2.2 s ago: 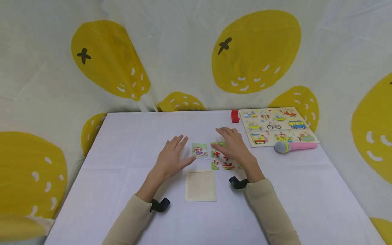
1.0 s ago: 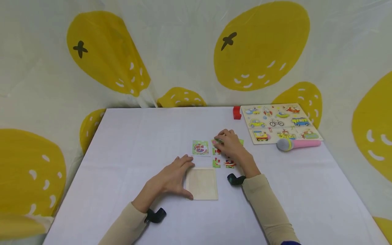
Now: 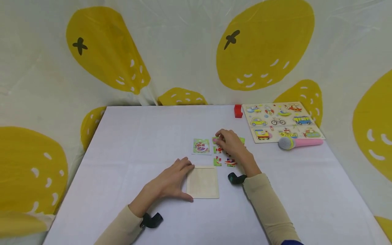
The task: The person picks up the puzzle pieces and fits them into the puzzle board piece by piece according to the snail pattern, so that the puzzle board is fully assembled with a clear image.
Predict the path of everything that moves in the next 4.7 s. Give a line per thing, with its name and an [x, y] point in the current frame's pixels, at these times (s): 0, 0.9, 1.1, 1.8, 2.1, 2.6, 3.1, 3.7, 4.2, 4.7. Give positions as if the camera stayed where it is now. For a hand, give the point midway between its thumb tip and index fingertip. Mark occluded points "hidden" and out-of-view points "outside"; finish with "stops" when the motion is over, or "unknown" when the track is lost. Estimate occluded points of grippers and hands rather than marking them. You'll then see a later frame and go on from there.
green corner puzzle piece with pink mark: [217, 140] [205, 154] [200, 161] [195, 172] stops
right hand: [220, 139] [209, 152] [204, 159] [200, 171] [199, 172] [200, 174] [202, 168] [217, 147] [225, 141] [231, 141]

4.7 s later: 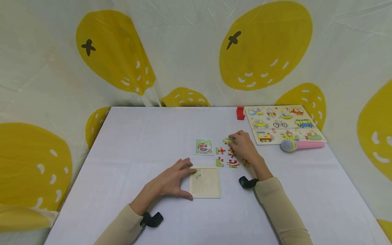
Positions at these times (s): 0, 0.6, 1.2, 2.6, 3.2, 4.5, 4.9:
green edge puzzle piece: [228, 141] [228, 141] [223, 142] [204, 170] stops
right hand: [233, 141] [233, 141] [229, 142] [211, 169] [211, 170] [224, 151] [234, 144]

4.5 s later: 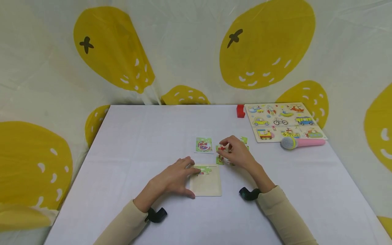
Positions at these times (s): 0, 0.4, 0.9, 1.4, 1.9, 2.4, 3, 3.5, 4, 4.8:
green corner puzzle piece: [244, 140] [244, 140] [244, 140] [244, 140] [244, 139] [244, 138] [238, 138] [220, 148] [215, 161] [212, 169]
right hand: [223, 149] [234, 142] [244, 137] [248, 139] [248, 140] [250, 136] [243, 136] [228, 148] [220, 159] [217, 168]

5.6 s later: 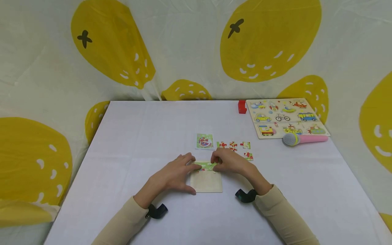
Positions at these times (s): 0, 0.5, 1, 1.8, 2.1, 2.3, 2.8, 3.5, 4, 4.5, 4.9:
green and red edge puzzle piece: [222, 145] [222, 145] [222, 145] [222, 145] [221, 145] [222, 145] [222, 145] [217, 147] [208, 158] [200, 171] [198, 173]
right hand: [217, 168] [217, 168] [218, 165] [226, 146] [226, 145] [227, 145] [228, 145] [224, 147] [215, 157] [207, 169] [205, 171]

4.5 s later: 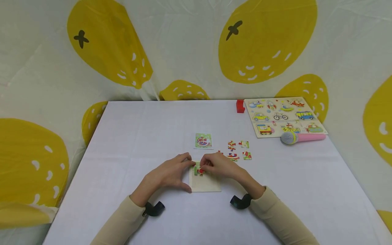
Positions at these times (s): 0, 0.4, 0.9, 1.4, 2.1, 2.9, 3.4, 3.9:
right hand: [206, 169] [203, 171] [202, 173] [203, 174] [209, 165] [230, 145] [235, 145] [235, 145]

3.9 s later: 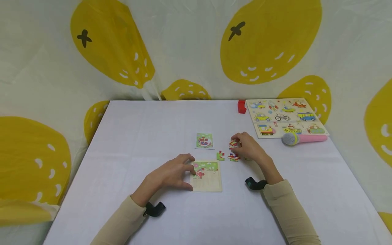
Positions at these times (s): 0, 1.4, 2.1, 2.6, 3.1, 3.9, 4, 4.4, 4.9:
red and white center puzzle piece: [233, 144] [206, 175] stops
left hand: [197, 184] [200, 186] [204, 186] stops
right hand: [236, 145] [212, 169] [211, 171] [210, 172] [212, 169] [234, 146] [237, 144] [246, 143] [251, 144]

